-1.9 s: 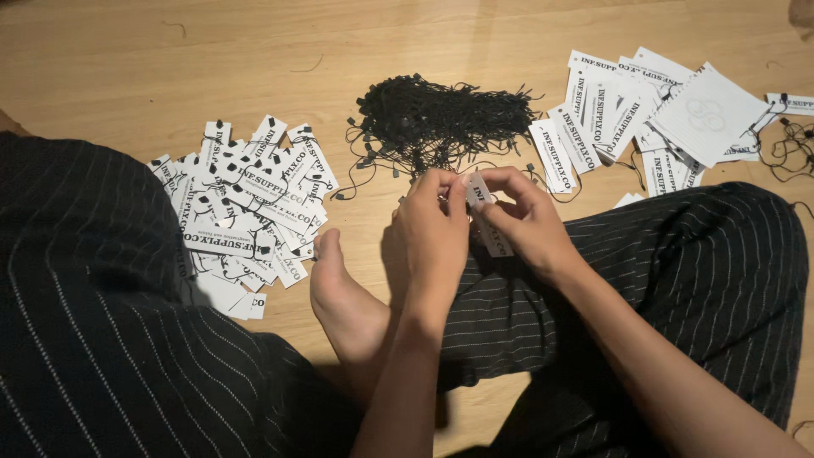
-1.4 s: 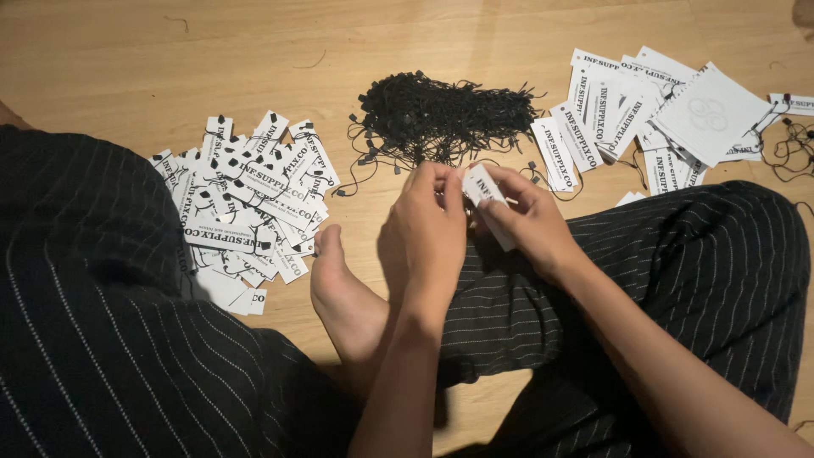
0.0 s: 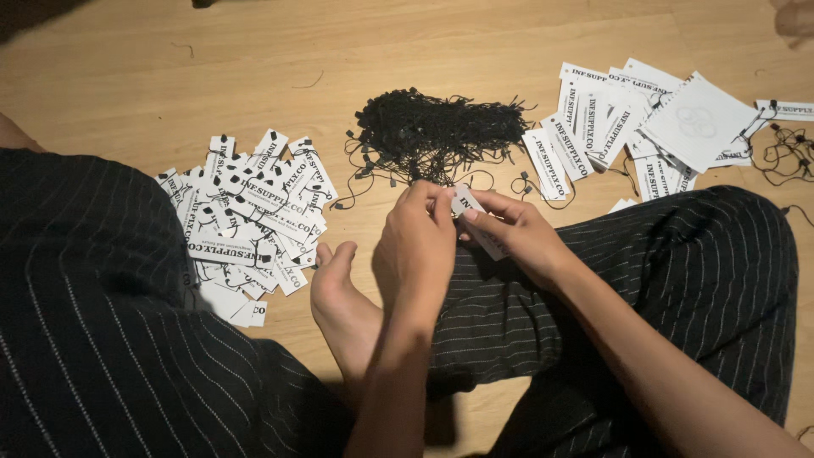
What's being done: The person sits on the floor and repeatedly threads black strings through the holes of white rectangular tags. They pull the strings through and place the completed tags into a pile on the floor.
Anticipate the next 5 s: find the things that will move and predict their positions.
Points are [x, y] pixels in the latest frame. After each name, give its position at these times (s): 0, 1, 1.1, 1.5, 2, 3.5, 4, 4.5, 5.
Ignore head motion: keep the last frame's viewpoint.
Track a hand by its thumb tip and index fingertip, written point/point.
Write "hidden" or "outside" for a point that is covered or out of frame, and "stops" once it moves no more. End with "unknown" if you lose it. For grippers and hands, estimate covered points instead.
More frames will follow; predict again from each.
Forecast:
white rectangular tag: [480, 221] [509, 231] [497, 236] [495, 242] [522, 239] [432, 200] [408, 166] [475, 177] [453, 211]
black string with clasp: [454, 210] [468, 199] [463, 200] [465, 205] [483, 206] [430, 199] [391, 173] [438, 187] [449, 197]
left hand: [446, 193]/[448, 207] [474, 193]/[467, 204] [467, 197]/[457, 206] [463, 204]/[458, 213] [477, 201]/[477, 210] [406, 196]/[409, 189] [393, 187]/[375, 164] [438, 192]/[431, 162] [437, 199]/[444, 166]
right hand: [461, 214]/[457, 193] [488, 207]/[474, 201] [479, 212]/[466, 204] [477, 211]/[467, 216] [513, 185]/[498, 189] [547, 177]/[540, 175] [463, 223]/[461, 227] [484, 198]/[479, 196] [453, 210]/[453, 204]

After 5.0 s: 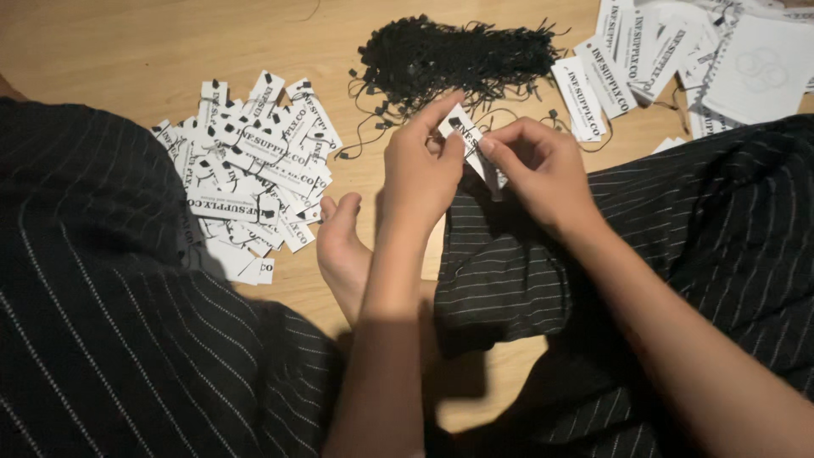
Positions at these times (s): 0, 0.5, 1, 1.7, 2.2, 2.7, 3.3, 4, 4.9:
white rectangular tag: [473, 148] hidden hidden [264, 176] stops
black string with clasp: hidden hidden hidden [503, 143] [518, 148] [444, 129] [484, 119] [475, 150] [455, 124]
left hand: [454, 138]/[462, 99] [339, 112]/[353, 93] [314, 172]/[264, 150] [503, 135]/[501, 127] [509, 149]/[521, 144] [393, 96]/[402, 77] [422, 113]/[429, 96] [469, 143]/[455, 134] [402, 91]/[392, 68]
right hand: [473, 149]/[473, 143] [517, 130]/[520, 123] [525, 164]/[521, 152] [504, 141]/[510, 115] [532, 115]/[540, 102] [481, 153]/[478, 149] [571, 103]/[563, 101] [475, 161]/[474, 141] [492, 148]/[496, 151]

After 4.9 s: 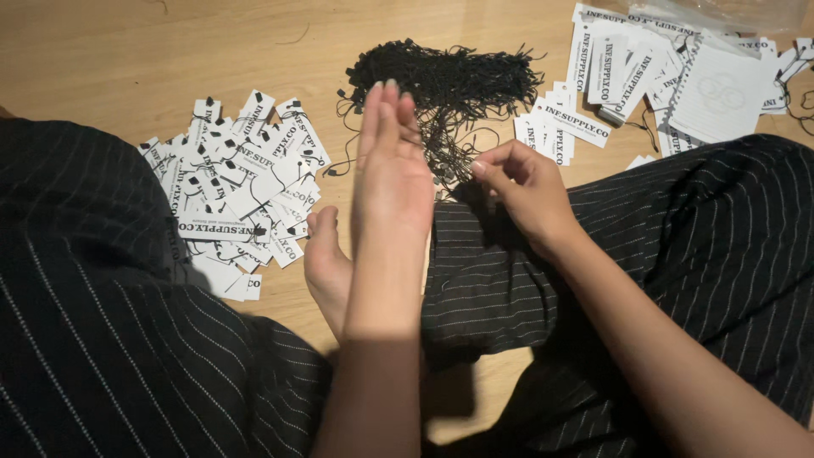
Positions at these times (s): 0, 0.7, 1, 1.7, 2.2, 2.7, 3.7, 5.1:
white rectangular tag: hidden hidden hidden hidden [529, 150] [528, 137] [525, 143] [480, 181]
black string with clasp: [439, 142] [474, 149] [494, 153] [497, 155] [424, 169] [428, 110] [452, 123] [459, 144]
left hand: [388, 112]/[377, 89] [351, 134]/[326, 115] [519, 156]/[506, 166] [469, 147]/[484, 158] [379, 135]/[412, 135] [420, 101]/[450, 99] [454, 124]/[449, 133] [475, 143]/[478, 164]
right hand: [475, 166]/[479, 168] [507, 137]/[507, 136] [505, 146]/[497, 146] [518, 138]/[514, 139] [450, 192]/[442, 185] [498, 171]/[532, 151] [505, 161]/[549, 139] [485, 148]/[467, 145]

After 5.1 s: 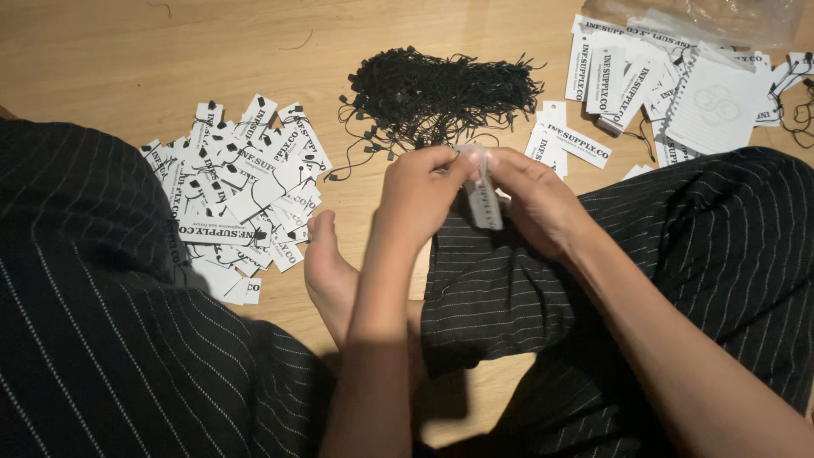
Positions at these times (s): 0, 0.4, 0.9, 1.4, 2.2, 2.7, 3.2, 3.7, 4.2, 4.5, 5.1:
white rectangular tag: [482, 190] [488, 211] [499, 209] [517, 169] [466, 97] [462, 184] [430, 183] [476, 116] [498, 201] [465, 107] [489, 172]
black string with clasp: [460, 153] [461, 172] [477, 163] [477, 129] [427, 137] [469, 141] [435, 172] [429, 154] [483, 146] [423, 133] [452, 149]
left hand: [477, 152]/[479, 172] [484, 168]/[467, 188] [488, 161]/[473, 171] [465, 113]/[480, 132] [419, 117]/[428, 126] [430, 147]/[428, 146] [407, 149]/[409, 155] [422, 125]/[449, 138] [456, 161]/[461, 172] [411, 114]/[422, 122] [435, 152]/[443, 154]
right hand: [486, 157]/[469, 153] [483, 175]/[475, 172] [490, 164]/[478, 175] [543, 141]/[540, 152] [465, 185]/[457, 180] [524, 136]/[519, 134] [473, 191]/[461, 188] [434, 227]/[432, 222] [520, 139]/[523, 135] [440, 210]/[440, 202] [480, 177]/[481, 169]

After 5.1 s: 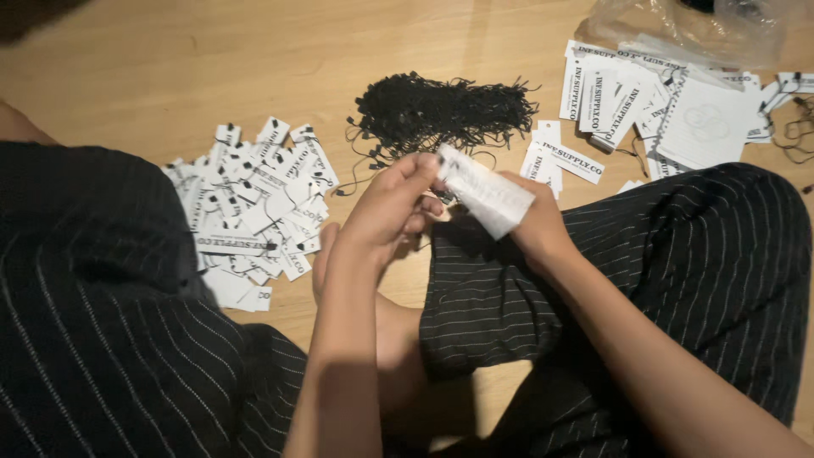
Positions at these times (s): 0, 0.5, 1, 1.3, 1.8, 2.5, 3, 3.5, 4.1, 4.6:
white rectangular tag: [485, 192] [501, 155] [457, 186] [465, 173] [397, 155] [328, 188] stops
black string with clasp: [452, 170] [495, 147] [453, 174] [469, 168] [397, 145] [324, 173] stops
white rectangular tag: hidden hidden hidden hidden [526, 175] [533, 181] [530, 171] [535, 154] [502, 162] [498, 165]
black string with clasp: hidden hidden hidden hidden [425, 210] [481, 157] [495, 160] [488, 179] [495, 166] [482, 150]
left hand: [434, 174]/[442, 175] [482, 160]/[478, 157] [435, 178]/[433, 175] [455, 167]/[455, 168] [428, 209]/[440, 217] [486, 144]/[501, 145] [498, 147]/[513, 160] [492, 169]/[502, 181] [509, 162]/[519, 179] [489, 153]/[498, 174]
right hand: [478, 196]/[480, 189] [506, 154]/[499, 156] [468, 186]/[470, 177] [485, 171]/[489, 164] [418, 147]/[411, 142] [522, 190]/[534, 192] [541, 176]/[559, 158] [538, 155]/[556, 138] [521, 160]/[519, 144] [509, 166]/[502, 146]

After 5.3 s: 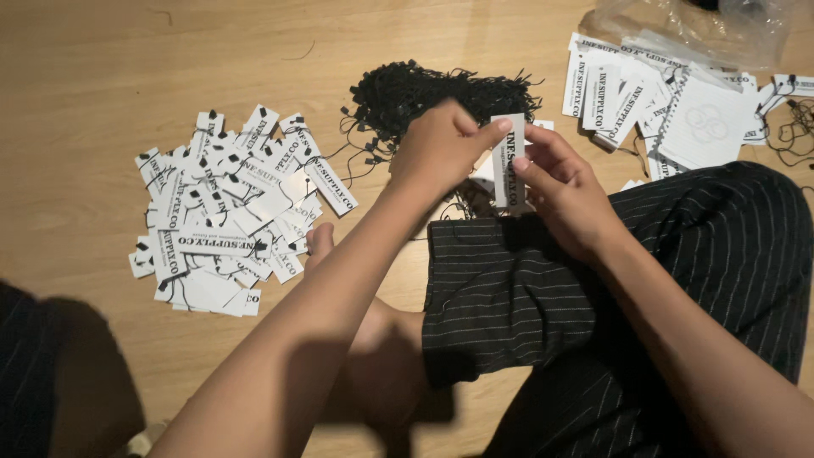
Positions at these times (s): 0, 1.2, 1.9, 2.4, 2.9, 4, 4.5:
white rectangular tag: [509, 163] [522, 97] [509, 110] [510, 178] [486, 151] [399, 145] hidden
black string with clasp: [490, 126] [474, 84] [476, 89] [505, 142] [487, 138] [398, 118] hidden
left hand: [509, 129]/[487, 145] [486, 100]/[486, 101] [481, 95]/[469, 91] [495, 141]/[493, 130] [488, 140]/[474, 128] [388, 141]/[384, 131] [247, 170]/[242, 151]
right hand: [507, 161]/[509, 122] [504, 169]/[490, 173] [476, 185]/[473, 178] [536, 140]/[532, 138] [491, 167]/[488, 169] [500, 175]/[514, 151] [493, 202]/[495, 199]

